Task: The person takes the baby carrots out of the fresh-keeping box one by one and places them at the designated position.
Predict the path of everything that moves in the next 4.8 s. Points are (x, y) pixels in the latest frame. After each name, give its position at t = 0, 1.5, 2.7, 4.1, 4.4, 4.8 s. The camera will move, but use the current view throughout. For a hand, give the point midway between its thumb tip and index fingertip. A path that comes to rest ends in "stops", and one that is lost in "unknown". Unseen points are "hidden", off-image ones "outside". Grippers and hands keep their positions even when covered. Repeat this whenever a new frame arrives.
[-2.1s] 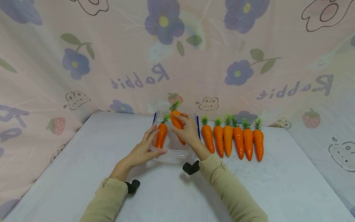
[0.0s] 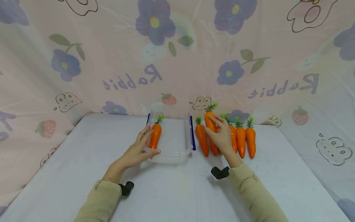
orange toy carrot with green leaves: (211, 127) (238, 134) (259, 137) (261, 139) (262, 142) (262, 142)
right hand: (210, 123) (238, 128) (262, 132) (262, 135) (253, 129) (240, 124)

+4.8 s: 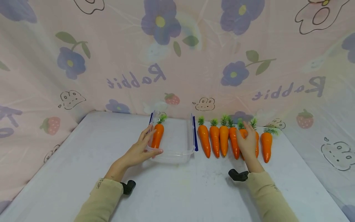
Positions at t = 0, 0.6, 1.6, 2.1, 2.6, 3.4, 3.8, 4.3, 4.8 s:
right hand: (244, 126) (228, 122) (202, 117) (188, 116) (175, 117) (161, 125) (157, 131) (155, 135) (160, 135)

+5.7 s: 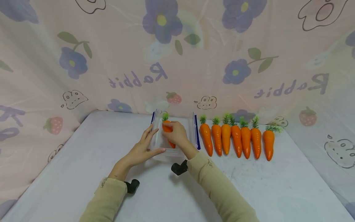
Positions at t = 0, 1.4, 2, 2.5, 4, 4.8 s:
orange toy carrot with green leaves: (169, 133) (185, 126) (197, 127) (206, 129) (230, 134) (246, 137)
right hand: (165, 128) (182, 121) (194, 121) (203, 122) (230, 129) (245, 132)

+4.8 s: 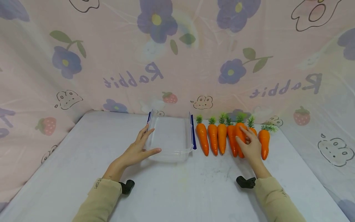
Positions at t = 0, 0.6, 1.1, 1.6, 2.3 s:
orange toy carrot with green leaves: (241, 137) (257, 139) (267, 140) (275, 144) (270, 146)
right hand: (241, 132) (257, 133) (268, 134) (281, 140) (275, 141)

